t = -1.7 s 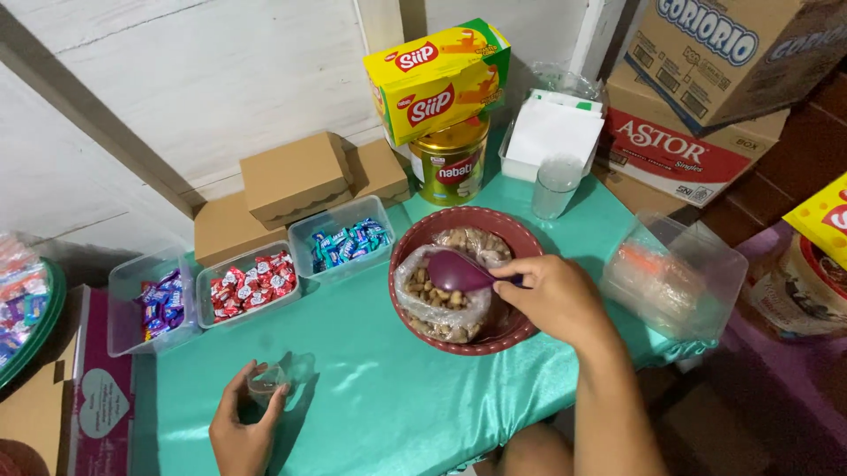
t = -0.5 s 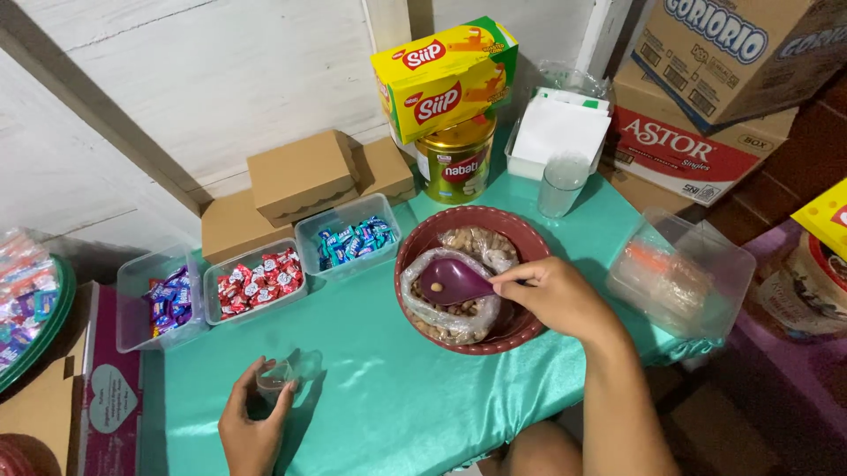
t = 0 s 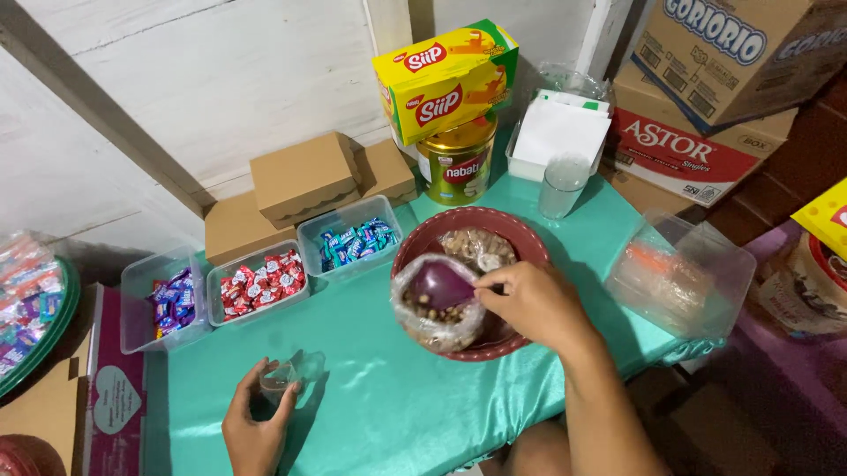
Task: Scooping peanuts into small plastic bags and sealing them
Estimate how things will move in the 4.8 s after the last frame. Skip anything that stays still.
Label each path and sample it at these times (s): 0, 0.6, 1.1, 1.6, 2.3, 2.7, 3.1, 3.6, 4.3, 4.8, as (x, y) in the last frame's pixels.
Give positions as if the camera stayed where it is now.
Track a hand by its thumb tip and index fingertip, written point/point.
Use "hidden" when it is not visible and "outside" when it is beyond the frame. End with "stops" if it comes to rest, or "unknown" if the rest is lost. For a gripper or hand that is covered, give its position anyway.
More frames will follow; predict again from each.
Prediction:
purple plastic spoon: (454, 286) (460, 280) (452, 282) (435, 275) (289, 357) (278, 371) (267, 375) (401, 262) (451, 268) (444, 275)
small clear plastic bag: (285, 377) (286, 377) (286, 376) (288, 378) (267, 393) (268, 393) (269, 394) (283, 382) stops
right hand: (479, 293)/(472, 292) (484, 291)/(479, 282) (483, 286)/(472, 280) (479, 288)/(471, 284) (325, 367)/(321, 351) (310, 382)/(305, 364) (302, 386)/(297, 364) (444, 292)/(439, 264) (476, 292)/(469, 271) (466, 298)/(461, 281)

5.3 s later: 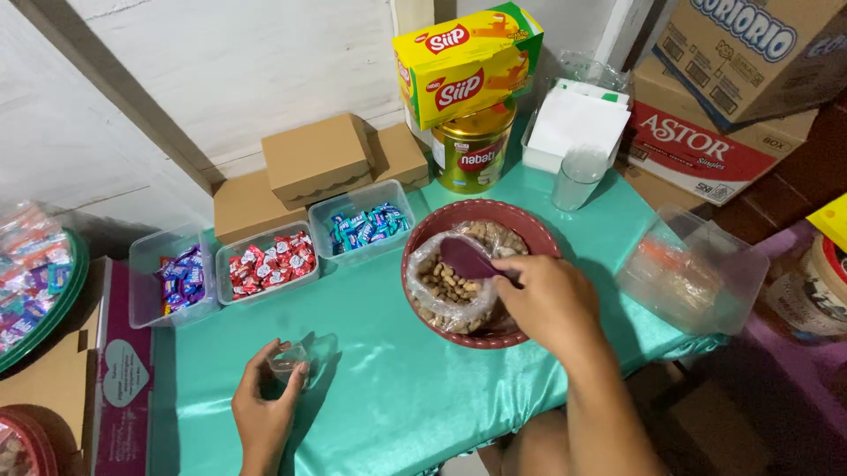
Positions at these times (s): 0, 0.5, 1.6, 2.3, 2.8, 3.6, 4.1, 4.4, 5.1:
purple plastic spoon: (474, 262) (473, 266) (466, 267) (469, 264) (464, 258) (311, 326) (294, 347) (308, 329) (484, 276)
small clear plastic bag: (292, 358) (296, 360) (294, 360) (295, 359) (296, 359) (284, 369) (276, 373) (284, 368) (295, 360)
right hand: (499, 280)/(495, 265) (501, 282)/(493, 274) (492, 280)/(484, 276) (501, 281)/(490, 281) (503, 274)/(495, 267) (347, 346)/(347, 326) (331, 362)/(326, 345) (343, 345)/(350, 329) (518, 296)/(513, 277)

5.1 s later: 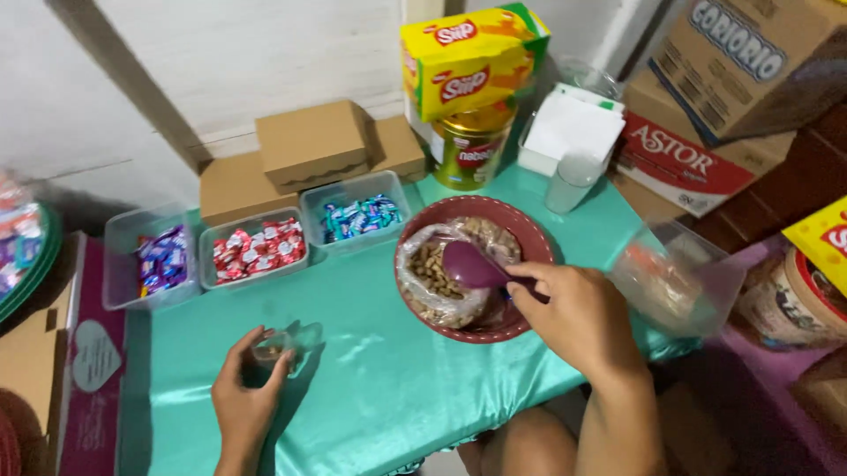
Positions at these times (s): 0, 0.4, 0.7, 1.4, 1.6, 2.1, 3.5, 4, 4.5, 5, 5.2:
purple plastic spoon: (479, 268) (456, 266) (465, 273) (458, 275) (465, 271) (460, 262) (453, 273) (459, 263) (408, 261) (301, 316) (285, 335)
small clear plastic bag: (279, 348) (278, 349) (279, 349) (279, 349) (279, 349) (279, 349) (278, 349) (278, 350) (286, 347) (266, 360) (262, 361)
right hand: (513, 289)/(507, 271) (483, 284)/(479, 269) (497, 289)/(486, 280) (488, 285)/(477, 281) (492, 287)/(492, 276) (493, 277)/(484, 277) (482, 286)/(475, 282) (492, 277)/(484, 275) (451, 281)/(452, 288) (335, 333)/(346, 325) (320, 349)/(325, 339)

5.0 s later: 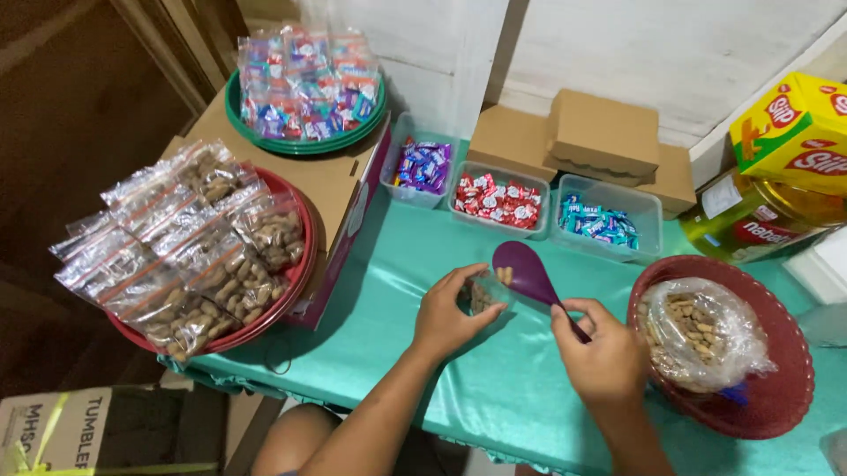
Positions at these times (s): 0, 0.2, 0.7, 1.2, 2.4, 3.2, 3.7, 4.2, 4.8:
purple plastic spoon: (531, 278) (516, 286) (540, 282) (744, 308) (740, 328) (742, 330) (724, 319) (544, 286) (510, 290)
right hand: (557, 312)/(565, 310) (543, 317)/(550, 312) (572, 318)/(576, 313) (769, 358)/(774, 340) (766, 364)/(757, 347) (774, 365)/(754, 354) (764, 368)/(748, 366) (581, 322)/(578, 331) (536, 326)/(540, 316)

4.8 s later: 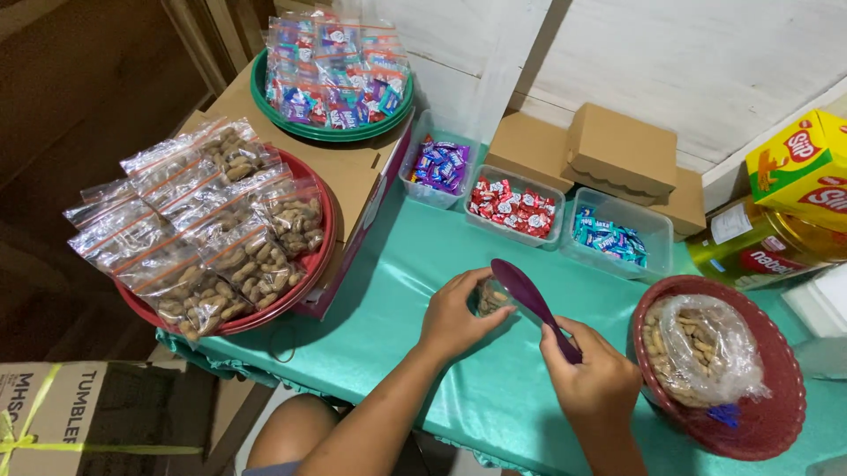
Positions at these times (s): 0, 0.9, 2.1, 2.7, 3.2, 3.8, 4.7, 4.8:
purple plastic spoon: (525, 294) (738, 346) (714, 356) (719, 353) (716, 353) (716, 351) (612, 303) (579, 295)
right hand: (549, 331)/(554, 322) (793, 408)/(799, 393) (777, 403)/(758, 388) (779, 401)/(761, 388) (775, 400)/(760, 390) (777, 398)/(763, 386) (658, 351)/(649, 351) (620, 340)/(615, 339)

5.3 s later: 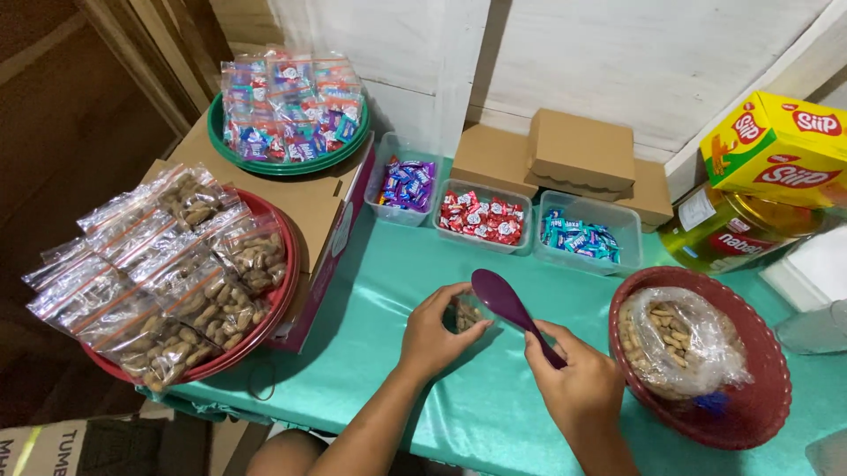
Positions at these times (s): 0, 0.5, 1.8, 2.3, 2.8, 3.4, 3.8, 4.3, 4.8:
purple plastic spoon: (506, 303) (557, 297) (658, 325) (691, 331) (690, 340) stops
small clear plastic bag: (467, 315) (473, 315) (467, 308) (468, 308) (465, 314) (474, 313) (475, 313) (477, 330) (486, 337)
left hand: (489, 323)/(475, 286) (486, 325)/(474, 289) (478, 320)/(466, 283) (476, 320)/(464, 282) (485, 326)/(453, 300) (478, 317)/(470, 315) (467, 297)/(470, 313) (466, 305)/(468, 313) (475, 312)/(475, 312)
right hand: (533, 339)/(538, 323) (595, 341)/(597, 334) (724, 364)/(712, 358) (783, 354)/(785, 345) (509, 318)/(502, 304) (489, 326)/(486, 305) (491, 325)/(495, 298) (475, 339)/(485, 314) (486, 328)/(485, 312)

